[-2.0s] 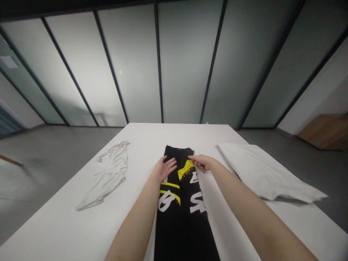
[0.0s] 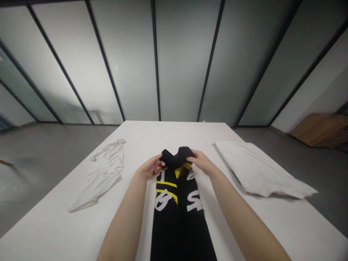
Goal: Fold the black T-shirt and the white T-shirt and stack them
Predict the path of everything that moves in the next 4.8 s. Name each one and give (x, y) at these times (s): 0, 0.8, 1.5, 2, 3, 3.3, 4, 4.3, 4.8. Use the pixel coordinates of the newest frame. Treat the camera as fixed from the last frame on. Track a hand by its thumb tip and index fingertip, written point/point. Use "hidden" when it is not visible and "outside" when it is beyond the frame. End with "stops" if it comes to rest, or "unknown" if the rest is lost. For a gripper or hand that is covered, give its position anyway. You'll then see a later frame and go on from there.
black T-shirt with yellow and white print: (179, 201) (180, 208) (179, 208) (179, 206) (180, 183) (181, 184) (178, 169) (177, 170) (177, 165)
left hand: (162, 155)/(162, 162) (171, 168)/(170, 164) (167, 162)/(169, 157) (169, 161)/(170, 158) (169, 157)/(170, 154) (168, 168)/(171, 164) (170, 162)/(169, 156) (167, 168)/(166, 165) (168, 169)/(165, 165)
right hand: (185, 160)/(183, 157) (185, 166)/(186, 164) (185, 159)/(183, 159) (183, 158)/(181, 159) (191, 161)/(189, 148) (192, 167)/(186, 157) (186, 163)/(184, 157) (184, 168)/(181, 160) (189, 171)/(189, 163)

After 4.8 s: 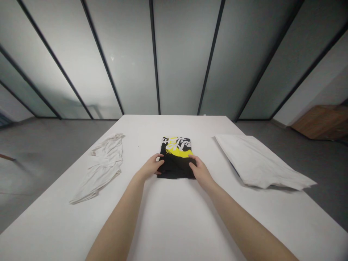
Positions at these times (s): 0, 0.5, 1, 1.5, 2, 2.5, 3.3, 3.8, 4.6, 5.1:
black T-shirt with yellow and white print: (177, 158) (179, 161) (178, 163) (178, 162) (179, 163) (178, 163) (178, 164) (180, 187) (182, 185) (183, 185)
left hand: (167, 163)/(164, 158) (164, 170)/(163, 169) (163, 175)/(165, 175) (169, 186)/(168, 178) (163, 169)/(159, 168) (164, 173)/(159, 168) (160, 176)/(163, 173) (175, 180)/(175, 184) (176, 182)/(175, 169) (174, 182)/(172, 169)
right hand: (188, 164)/(188, 157) (193, 168)/(192, 164) (195, 171)/(192, 169) (193, 172)/(191, 169) (194, 171)/(194, 165) (194, 170)/(193, 165) (198, 169)/(193, 167) (182, 180)/(184, 185) (185, 177)/(185, 167) (200, 170)/(200, 161)

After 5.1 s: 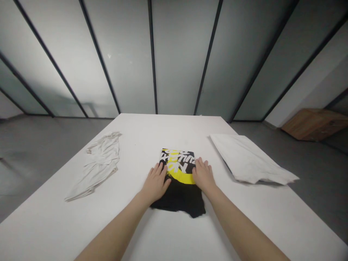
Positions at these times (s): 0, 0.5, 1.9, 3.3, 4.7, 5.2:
black T-shirt with yellow and white print: (178, 182) (178, 182) (177, 206) (177, 205) (178, 207) (177, 193)
left hand: (169, 179)/(167, 167) (175, 186)/(172, 171) (170, 177)/(169, 165) (156, 167)/(156, 163) (166, 173)/(165, 173) (165, 176)/(164, 176)
right hand: (194, 168)/(195, 159) (176, 179)/(176, 165) (174, 175)/(169, 166) (184, 166)/(186, 162) (188, 174)/(184, 173) (187, 173)/(183, 174)

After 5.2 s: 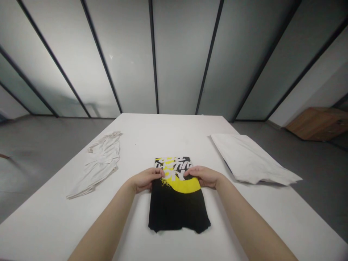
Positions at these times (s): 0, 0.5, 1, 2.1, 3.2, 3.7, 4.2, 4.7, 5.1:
black T-shirt with yellow and white print: (177, 192) (176, 173) (174, 158) (173, 171) (177, 181) (180, 202) stops
left hand: (164, 175)/(163, 175) (164, 174)/(164, 173) (162, 173)/(161, 172) (171, 178)/(172, 167) (172, 178)/(173, 172) (172, 178)/(176, 168) (164, 168)/(159, 159) (166, 178)/(173, 170) (168, 174)/(171, 158)
right hand: (187, 172)/(183, 173) (187, 168)/(183, 167) (190, 172)/(186, 170) (174, 177)/(172, 167) (177, 172)/(177, 161) (175, 173)/(172, 163) (185, 165)/(187, 157) (186, 162)/(187, 162) (175, 175)/(174, 163)

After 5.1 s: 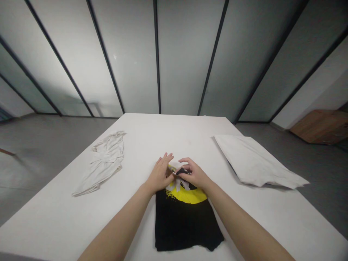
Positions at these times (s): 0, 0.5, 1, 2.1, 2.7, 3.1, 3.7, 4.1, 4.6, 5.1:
black T-shirt with yellow and white print: (184, 204) (177, 205) (165, 172) (164, 183) (162, 180) (190, 146) (251, 159) (250, 160) (253, 160) (253, 160)
left hand: (171, 174)/(175, 159) (163, 163)/(162, 167) (153, 160)/(154, 155) (171, 169)/(172, 163) (162, 169)/(160, 161) (161, 163)/(158, 153) (165, 165)/(164, 159) (166, 166)/(165, 161) (143, 159)/(138, 154) (116, 159)/(117, 160)
right hand: (179, 175)/(178, 164) (182, 187)/(179, 182) (189, 162)/(192, 158) (180, 170)/(177, 169) (177, 163)/(167, 168) (204, 134)/(194, 132) (275, 171)/(267, 159) (254, 173)/(248, 167) (208, 171)/(206, 169) (197, 170)/(197, 169)

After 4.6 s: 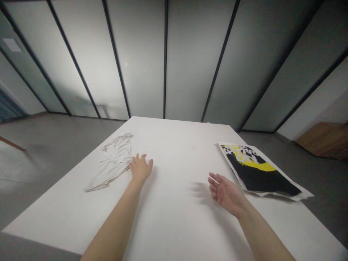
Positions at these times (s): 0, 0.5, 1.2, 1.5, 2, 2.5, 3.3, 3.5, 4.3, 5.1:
crumpled white T-shirt: (114, 162) (115, 161) (159, 172) (162, 174) (164, 174) (173, 196) (180, 175) (181, 187) (184, 178) (185, 178)
left hand: (150, 161)/(145, 156) (125, 159)/(125, 160) (176, 175)/(179, 173) (154, 163)/(154, 159) (157, 168)/(155, 170) (170, 207)/(180, 207) (174, 174)/(175, 162) (184, 185)/(185, 180) (165, 166)/(164, 159) (167, 173)/(168, 166)
right hand: (213, 176)/(211, 174) (202, 174)/(202, 173) (188, 186)/(186, 182) (203, 177)/(204, 176) (188, 194)/(187, 178) (195, 206)/(191, 202) (199, 183)/(199, 171) (190, 196)/(186, 192) (225, 169)/(217, 169) (206, 181)/(205, 171)

